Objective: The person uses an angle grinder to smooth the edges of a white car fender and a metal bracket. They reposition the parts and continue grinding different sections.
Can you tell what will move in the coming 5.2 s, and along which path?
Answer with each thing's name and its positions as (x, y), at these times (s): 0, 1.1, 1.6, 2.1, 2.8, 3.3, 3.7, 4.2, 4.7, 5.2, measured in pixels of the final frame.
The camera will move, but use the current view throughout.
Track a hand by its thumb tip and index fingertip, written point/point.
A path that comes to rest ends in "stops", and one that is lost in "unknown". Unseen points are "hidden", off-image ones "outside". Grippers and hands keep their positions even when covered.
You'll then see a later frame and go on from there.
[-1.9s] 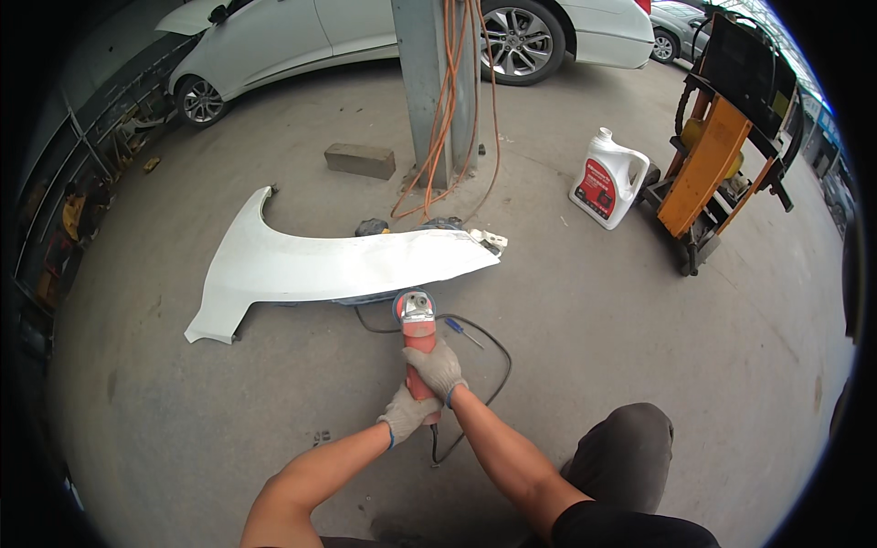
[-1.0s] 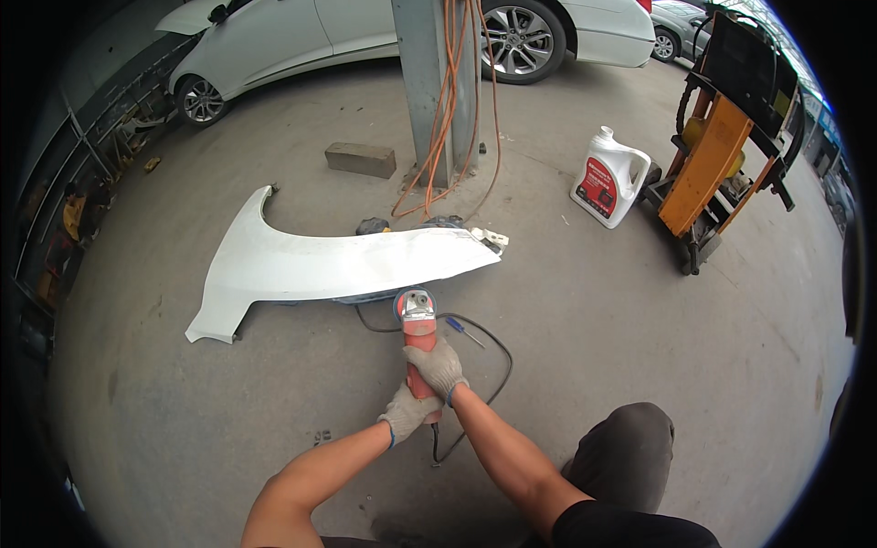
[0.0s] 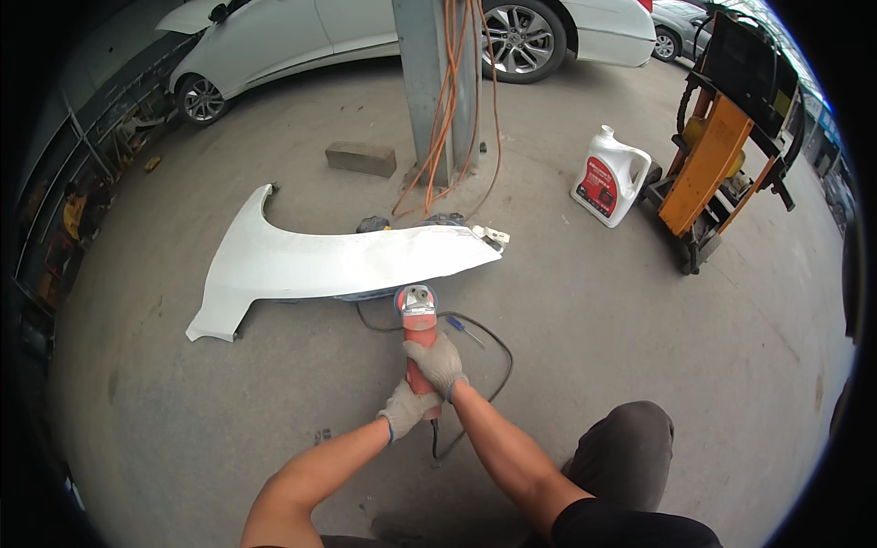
red angle grinder: (421, 341) (422, 344) (425, 345) (425, 343) (424, 343) (424, 342) (426, 341) (425, 341) (423, 342) (430, 357)

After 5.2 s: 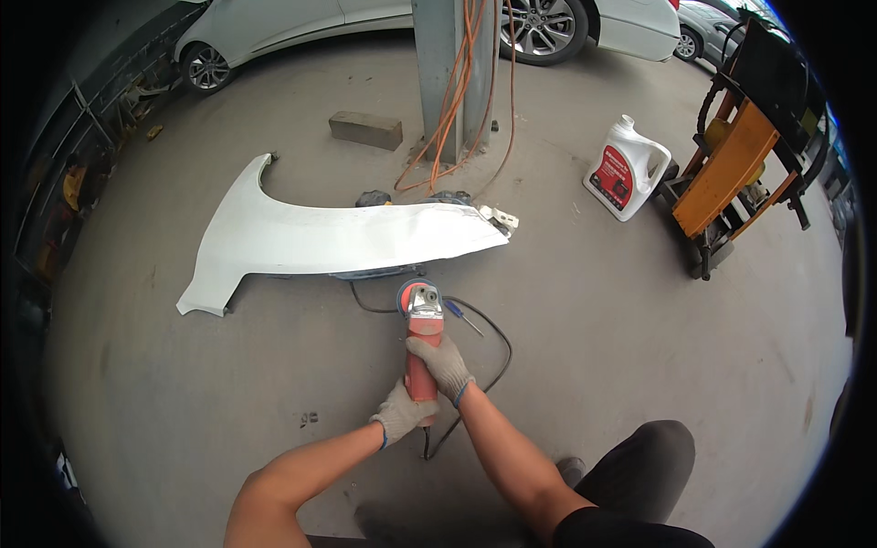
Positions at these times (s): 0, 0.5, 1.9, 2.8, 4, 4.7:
red angle grinder: (423, 344) (412, 341) (413, 332) stops
left hand: (439, 404)/(421, 379) (434, 393)/(417, 374) (437, 387)/(425, 364) (437, 385)/(419, 362) (431, 384)/(418, 360) (430, 382)/(415, 358)
right hand: (409, 341)/(412, 337) (396, 334)/(414, 333) (398, 326)/(416, 327) stops

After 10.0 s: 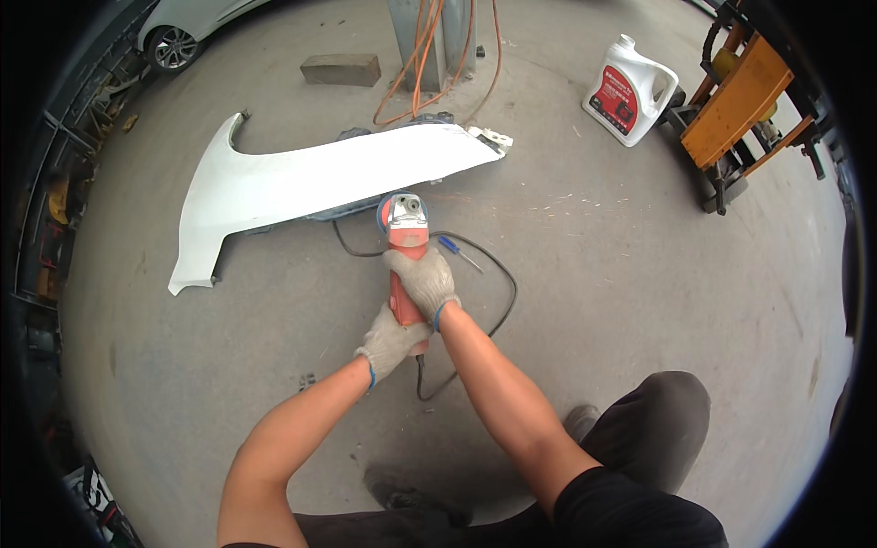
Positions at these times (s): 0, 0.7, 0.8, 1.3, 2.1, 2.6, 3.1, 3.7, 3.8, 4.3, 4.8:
red angle grinder: (407, 263) (475, 297) (479, 303) (412, 281) (395, 261) (399, 258) (428, 300) (434, 337) (439, 341) (560, 268) (593, 238)
left hand: (432, 325)/(409, 301) (449, 373)/(441, 314) (450, 368)/(442, 313) (442, 337)/(425, 320) (438, 325)/(420, 310) (442, 326)/(424, 310) (443, 371)/(429, 327) (486, 354)/(454, 334) (488, 342)/(472, 328) (437, 289)/(421, 281) (411, 322)/(403, 306)
right hand: (388, 256)/(403, 262) (462, 256)/(459, 260) (463, 255)/(459, 259) (397, 264)/(415, 258) (386, 260)/(412, 259) (390, 259)/(409, 261) (438, 263)/(441, 265) (468, 254)/(470, 261) (478, 256)/(472, 261) (550, 243)/(559, 242) (589, 252)/(604, 237)

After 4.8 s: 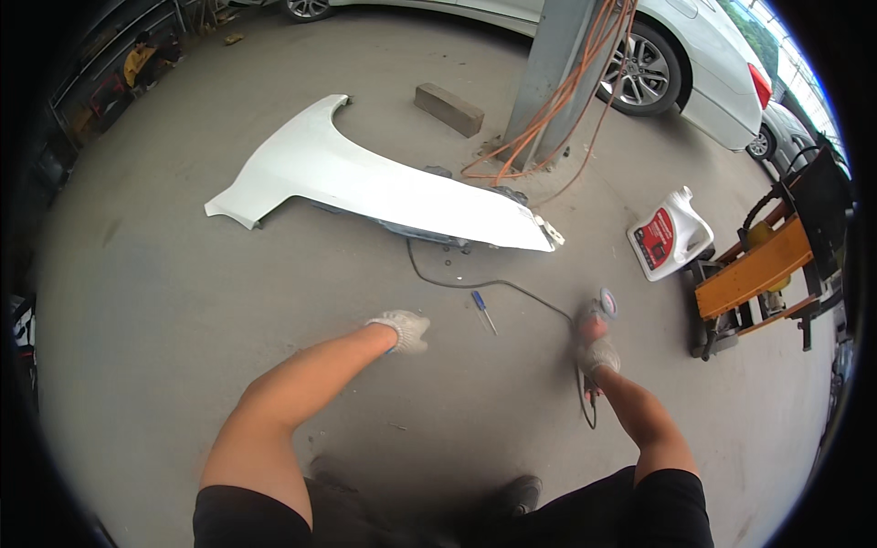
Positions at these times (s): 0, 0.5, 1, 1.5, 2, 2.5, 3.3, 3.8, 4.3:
red angle grinder: (593, 340) (591, 338) (589, 328) (604, 322) stops
white car fender: (367, 182) (367, 182) (367, 182) (374, 186) (363, 179) (318, 259) (283, 299) stops
white metal bracket: (550, 230) (550, 230) (550, 230) (550, 230) (550, 230) (480, 246) (482, 245) (437, 241) (439, 253)
blue-handled screwdriver: (484, 310) (490, 320) (480, 349) stops
left hand: (421, 346)/(416, 331) (478, 315)/(489, 307) (466, 359)/(461, 349) (412, 302)/(399, 307) (339, 194)/(359, 184) (310, 294)/(328, 278) (296, 384)/(307, 378) (371, 282)/(387, 286) (382, 284)/(400, 284)
right hand: (582, 352)/(598, 345) (568, 355)/(597, 340) (541, 343)/(553, 340) (539, 236)/(537, 242) (543, 231)/(532, 247) (516, 229)/(516, 239) (517, 243)/(515, 243) (487, 196)/(478, 201) (498, 194)/(469, 207)

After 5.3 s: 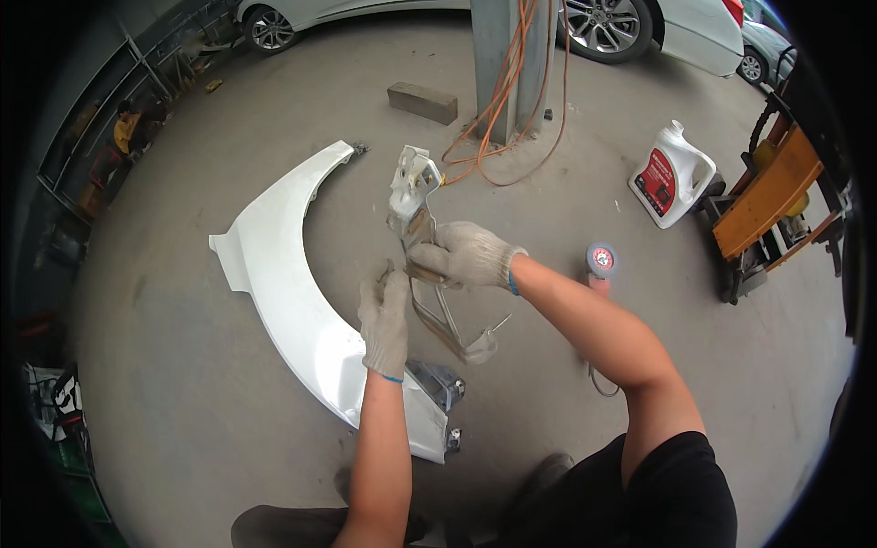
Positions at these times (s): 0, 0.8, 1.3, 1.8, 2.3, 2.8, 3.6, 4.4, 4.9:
white metal bracket: (426, 249) (331, 256) (327, 259) (346, 257) (353, 257) (359, 261) (426, 223) (441, 225) (490, 273)
left hand: (404, 276)/(374, 263) (361, 277)/(363, 262) (364, 275)/(366, 270) (373, 280)/(360, 247) (383, 278)/(366, 246) (390, 277)/(361, 245) (449, 296)/(397, 243) (446, 300)/(412, 248) (500, 326)/(467, 283)
right hand: (415, 263)/(431, 270) (411, 357)/(392, 349) (402, 363)/(386, 359) (415, 298)/(418, 281) (423, 309)/(416, 291) (436, 304)/(432, 289) (456, 225)/(431, 198) (454, 219)/(442, 215) (503, 228)/(513, 223)

